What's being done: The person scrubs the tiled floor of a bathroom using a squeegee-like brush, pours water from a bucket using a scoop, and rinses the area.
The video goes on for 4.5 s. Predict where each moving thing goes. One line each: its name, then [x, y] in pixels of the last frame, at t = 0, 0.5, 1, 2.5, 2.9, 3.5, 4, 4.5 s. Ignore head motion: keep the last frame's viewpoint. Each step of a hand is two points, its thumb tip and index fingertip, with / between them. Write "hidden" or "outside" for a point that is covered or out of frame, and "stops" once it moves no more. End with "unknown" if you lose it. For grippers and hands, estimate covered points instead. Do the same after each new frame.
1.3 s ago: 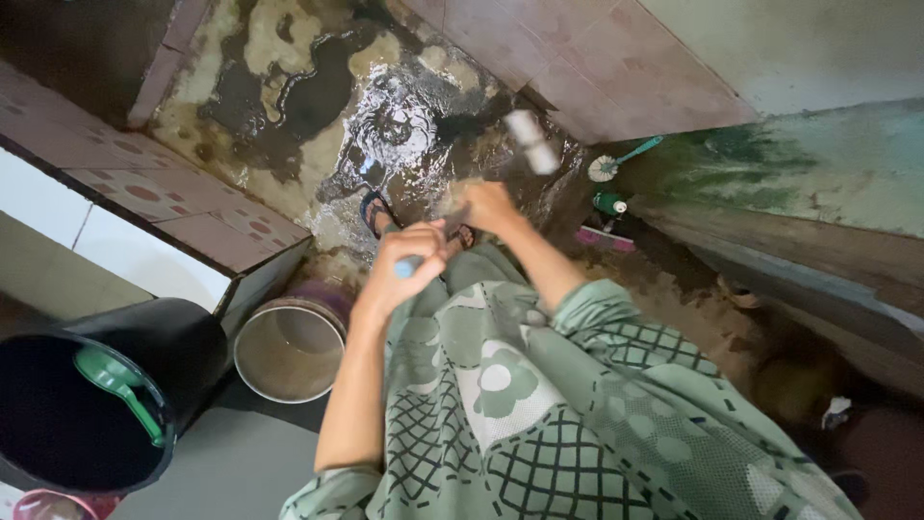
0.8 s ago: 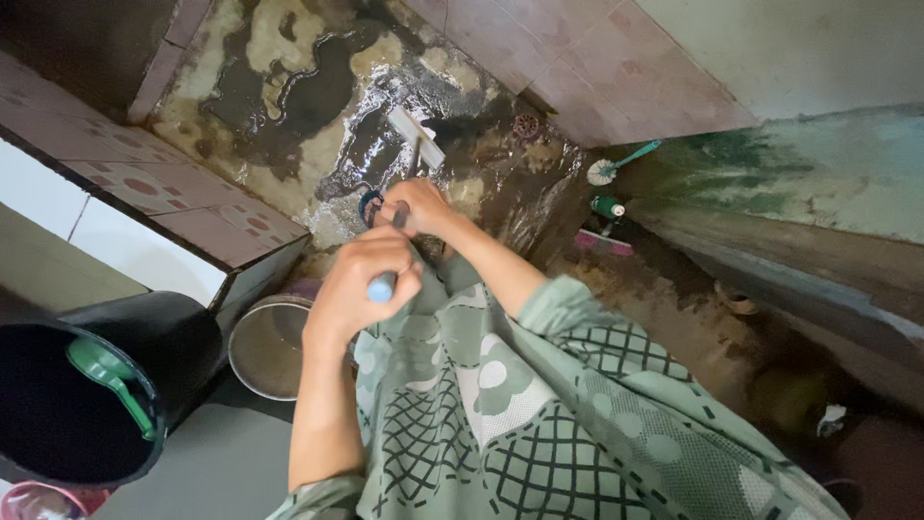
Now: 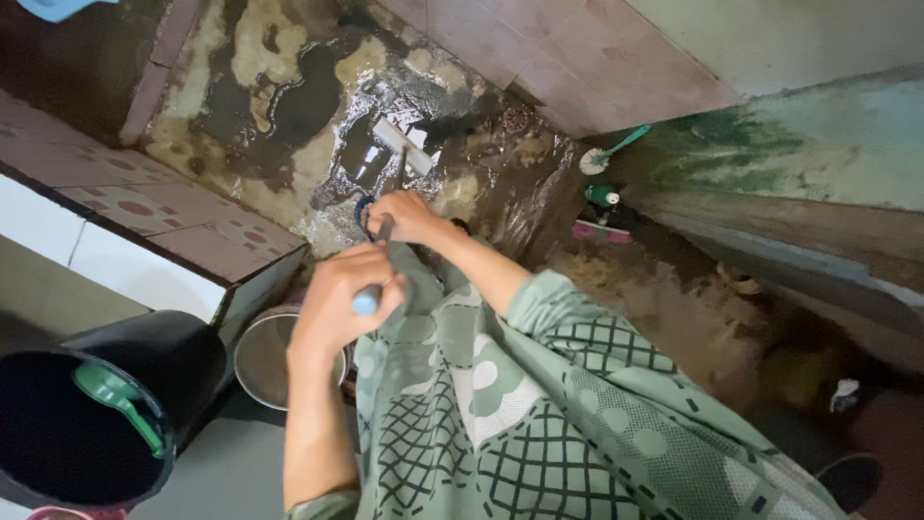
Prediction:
long-handled floor brush with white head: [385, 225] [429, 237] [338, 224] [489, 241] [733, 223] [838, 220] outside outside
left hand: [402, 281]/[375, 290] [441, 280]/[421, 282] [402, 276]/[388, 283] [556, 262]/[560, 231] [506, 238]/[516, 222] [529, 235]/[538, 226] [548, 229]/[557, 212] [605, 213]/[638, 193]
right hand: [373, 227]/[380, 229] [447, 221]/[458, 220] [353, 220]/[364, 216] [490, 186]/[497, 184] [653, 152]/[648, 158] [790, 156]/[782, 161] [770, 177]/[775, 176] [638, 242]/[628, 180]

